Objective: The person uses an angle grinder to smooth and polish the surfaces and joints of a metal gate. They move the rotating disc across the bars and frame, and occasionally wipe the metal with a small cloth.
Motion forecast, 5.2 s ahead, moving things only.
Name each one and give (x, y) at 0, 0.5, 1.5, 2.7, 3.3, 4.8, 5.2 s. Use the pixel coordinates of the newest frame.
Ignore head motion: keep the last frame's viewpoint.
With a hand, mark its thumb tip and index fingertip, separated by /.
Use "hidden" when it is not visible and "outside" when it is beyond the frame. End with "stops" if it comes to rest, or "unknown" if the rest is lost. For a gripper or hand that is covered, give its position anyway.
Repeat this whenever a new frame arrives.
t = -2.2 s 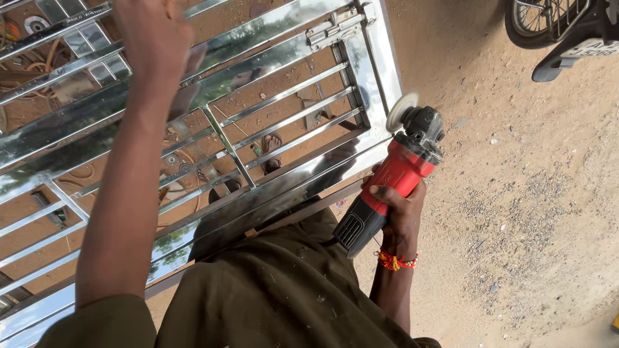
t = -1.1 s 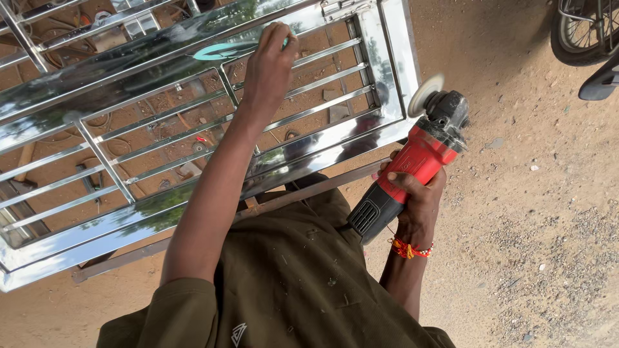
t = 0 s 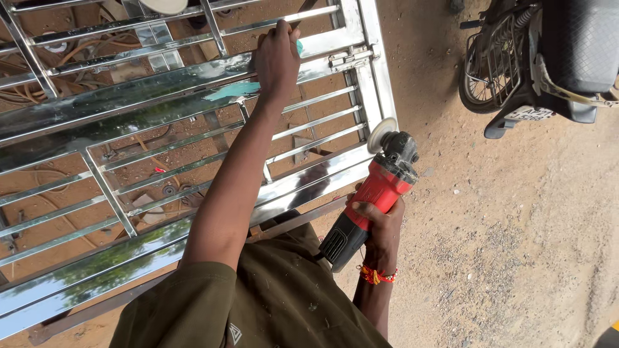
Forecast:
red and black angle grinder: (376, 193) (361, 181) (378, 217) (241, 132) (306, 117) (256, 129) (261, 124)
teal polishing compound block: (297, 46) (289, 53) (354, 42) (338, 37) stops
left hand: (296, 30)/(289, 36) (273, 88)/(268, 85) (357, 53)/(363, 27) (297, 184)/(265, 165) (332, 179)/(309, 154) (309, 174)/(276, 156) (311, 174)/(285, 154)
right hand: (358, 207)/(364, 183) (348, 189)/(354, 167) (362, 223)/(373, 201) (238, 162)/(247, 137) (289, 141)/(302, 126) (252, 152)/(263, 127) (256, 150)/(268, 122)

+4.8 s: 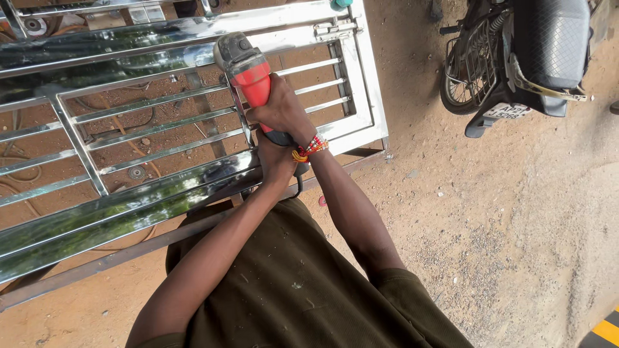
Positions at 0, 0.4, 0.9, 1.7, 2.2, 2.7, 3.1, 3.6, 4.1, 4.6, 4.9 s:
red and black angle grinder: (256, 89) (261, 84) (261, 84) (244, 77) (185, 85) (117, 98) (141, 85) (142, 80) (144, 78) (159, 81) (152, 77)
left hand: (308, 138)/(273, 119) (308, 139)/(282, 120) (309, 136)/(281, 116) (297, 133)/(271, 114) (257, 125)/(228, 122) (199, 125)/(175, 122) (224, 116)/(200, 117) (221, 114)/(197, 111) (221, 120)/(198, 114) (232, 128)/(207, 122) (227, 127)/(207, 119)
right hand: (251, 111)/(262, 89) (256, 109)/(269, 83) (253, 107)/(268, 79) (239, 104)/(253, 79) (189, 117)/(201, 89) (134, 132)/(138, 95) (151, 120)/(155, 85) (153, 112)/(159, 77) (151, 114)/(155, 78) (156, 115)/(164, 93) (151, 111)/(160, 84)

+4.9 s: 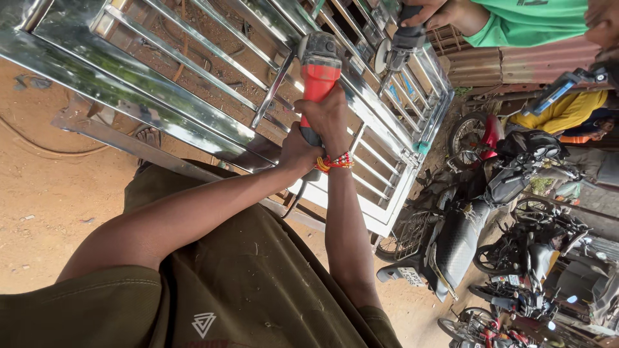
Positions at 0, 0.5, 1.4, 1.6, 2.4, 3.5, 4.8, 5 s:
red and black angle grinder: (317, 87) (315, 79) (313, 73) (317, 73) (305, 88) (330, 77) (322, 77) (324, 74)
left hand: (330, 156)/(311, 136) (333, 151)/(312, 127) (333, 141)/(316, 118) (337, 143)/(314, 119) (313, 147)/(305, 123) (305, 132)/(305, 111) (303, 134)/(299, 112) (299, 135)/(297, 117)
right hand: (299, 104)/(316, 94) (298, 98)/(320, 83) (296, 93)/(320, 77) (298, 92)/(310, 67) (300, 86)/(292, 77) (333, 78)/(318, 73) (321, 78)/(306, 72) (322, 77)/(309, 72)

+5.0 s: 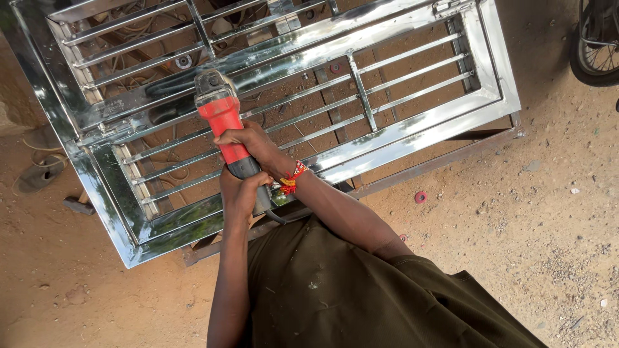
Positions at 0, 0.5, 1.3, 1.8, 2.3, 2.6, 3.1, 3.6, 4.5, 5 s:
red and black angle grinder: (227, 128) (234, 127) (236, 120) (248, 119) (240, 129) (242, 129) (239, 123) (236, 126) (244, 125) (239, 119)
left hand: (266, 175)/(259, 162) (269, 175)/(260, 161) (270, 171)/(267, 161) (279, 165)/(268, 152) (289, 167)/(274, 156) (293, 162)/(275, 151) (294, 149)/(278, 143) (288, 151)/(276, 146) (293, 151)/(287, 146) (279, 146)/(274, 144)
right hand: (219, 139)/(221, 139) (225, 135)/(228, 135) (228, 131)/(230, 129) (240, 122)/(239, 127) (237, 152)/(237, 134) (243, 150)/(242, 133) (241, 147)/(240, 132) (239, 148)/(239, 134) (244, 137)/(248, 131) (238, 130)/(245, 120)

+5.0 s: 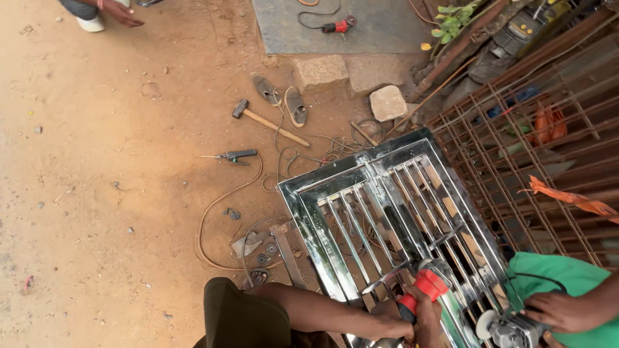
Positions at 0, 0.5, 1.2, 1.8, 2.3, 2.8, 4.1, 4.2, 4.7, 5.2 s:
red and black angle grinder: (424, 292) (420, 283) (443, 298) (441, 290) (441, 287) (439, 284) (439, 276) (437, 274) stops
left hand: (409, 332)/(402, 321) (413, 334)/(405, 323) (426, 344)/(421, 327) (430, 343)/(422, 320) outside/(422, 318) (443, 347)/(423, 316) (450, 332)/(432, 307) stops
right hand: (409, 284)/(412, 288) (408, 280)/(408, 283) (424, 294)/(433, 291) (429, 295)/(434, 288) (428, 290)/(444, 289) (427, 285)/(444, 283) (425, 280)/(447, 275) (425, 279)/(449, 271) stops

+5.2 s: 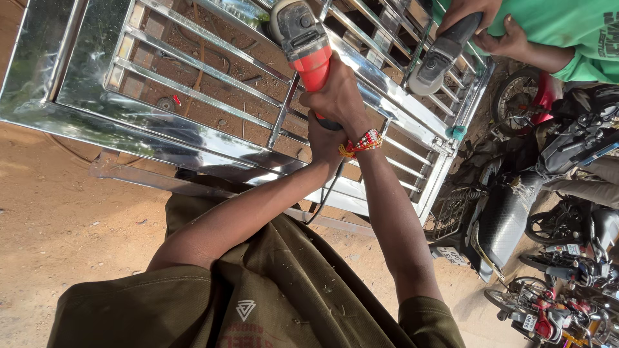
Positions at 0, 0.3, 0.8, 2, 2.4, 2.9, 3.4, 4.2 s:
red and black angle grinder: (313, 70) (308, 70) (302, 65) (272, 61) (270, 48) (268, 41) (268, 43) (290, 59)
left hand: (358, 125)/(330, 107) (354, 123)/(326, 105) (352, 121)/(322, 104) (333, 107)/(308, 94) (329, 106)/(308, 89) (332, 103)/(305, 89) (334, 106)/(302, 91) (337, 118)/(308, 102)
right hand: (305, 94)/(321, 60) (300, 96)/(316, 64) (294, 95)/(305, 58) (275, 88)/(294, 39) (274, 80)/(290, 36) (269, 79)/(284, 43) (267, 81)/(282, 42) (279, 98)/(295, 64)

